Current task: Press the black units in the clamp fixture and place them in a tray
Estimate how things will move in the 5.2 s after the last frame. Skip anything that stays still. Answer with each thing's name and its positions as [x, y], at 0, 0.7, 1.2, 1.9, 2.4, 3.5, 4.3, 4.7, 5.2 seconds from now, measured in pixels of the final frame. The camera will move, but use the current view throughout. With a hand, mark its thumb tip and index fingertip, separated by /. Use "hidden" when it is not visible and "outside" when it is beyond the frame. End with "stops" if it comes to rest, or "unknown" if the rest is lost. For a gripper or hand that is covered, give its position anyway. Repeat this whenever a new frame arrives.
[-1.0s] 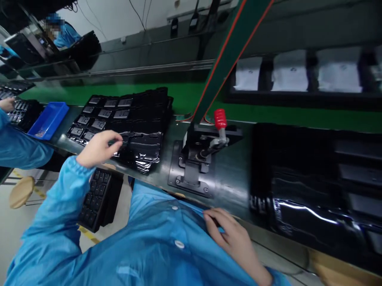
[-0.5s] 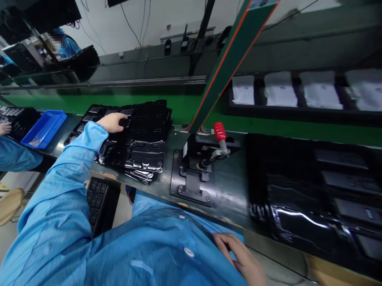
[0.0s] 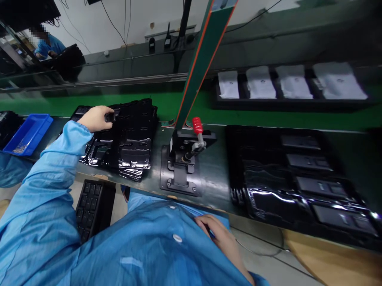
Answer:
black rectangular unit: [109, 118] [153, 189] [183, 193] [182, 184] [182, 179] stops
left hand: [111, 124]/[115, 113] [153, 196]/[162, 179] [184, 200]/[184, 184] [181, 197]/[182, 173] [182, 191]/[178, 172] [180, 187]/[176, 172] [149, 202]/[152, 201] [163, 187]/[168, 187] [188, 167]/[191, 166]
right hand: [195, 220]/[193, 223] [162, 227]/[159, 223] [183, 211]/[183, 210] [183, 176]/[189, 186] [186, 177]/[190, 183] [195, 175]/[196, 177] [200, 145]/[198, 141] [204, 154]/[204, 146] [200, 141]/[201, 136]

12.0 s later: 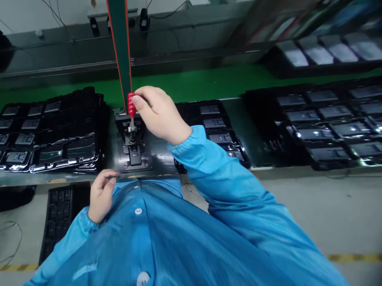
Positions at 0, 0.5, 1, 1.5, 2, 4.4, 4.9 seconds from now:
black rectangular unit: [135, 155] [135, 156] [135, 154] [135, 156] [136, 155] [184, 112] [184, 112]
left hand: [115, 178]/[117, 175] [127, 155]/[127, 151] [128, 147]/[126, 141] [133, 159]/[131, 153] [135, 157]/[131, 151] [137, 203]/[139, 196] [128, 190]/[119, 199]
right hand: [133, 98]/[135, 103] [142, 149]/[142, 146] [145, 133]/[145, 131] [139, 161]/[139, 155] [140, 161]/[142, 157] [207, 106]/[206, 107] [162, 174]/[162, 173]

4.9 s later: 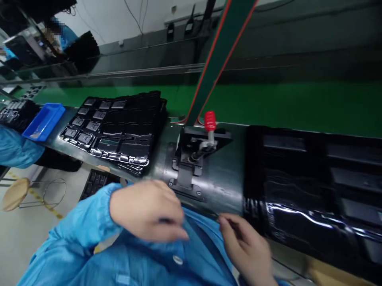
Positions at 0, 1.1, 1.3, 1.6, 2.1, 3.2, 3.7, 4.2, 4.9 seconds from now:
black rectangular unit: [119, 104] [123, 103] [122, 99] [124, 106] [160, 181] [190, 188] [187, 178] [186, 178] [198, 186]
left hand: [186, 230]/[170, 233] [120, 111]/[127, 101] [121, 107]/[126, 97] [125, 113]/[127, 102] [157, 184]/[154, 170] [184, 200]/[184, 180] [181, 189]/[183, 173] [181, 187]/[182, 173] [149, 208]/[150, 206]
right hand: [223, 220]/[222, 217] [205, 203]/[203, 202] [205, 203]/[202, 202] [210, 202]/[207, 201] [159, 210]/[159, 197] [191, 188]/[196, 187] [191, 179]/[193, 173] [190, 181]/[191, 171] [223, 115]/[224, 126]

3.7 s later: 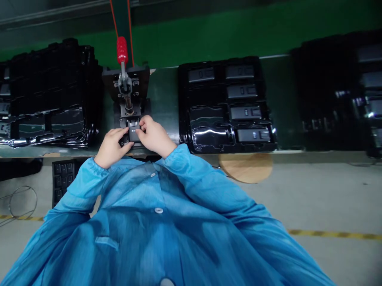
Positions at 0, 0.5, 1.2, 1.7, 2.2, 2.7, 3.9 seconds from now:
left hand: [132, 142]/[130, 128] [131, 141]/[130, 129] [106, 171]/[107, 168] [96, 152]/[95, 142] unknown
right hand: [138, 130]/[138, 124] [138, 133]/[138, 123] [119, 35]/[131, 56] [91, 126]/[119, 139] unknown

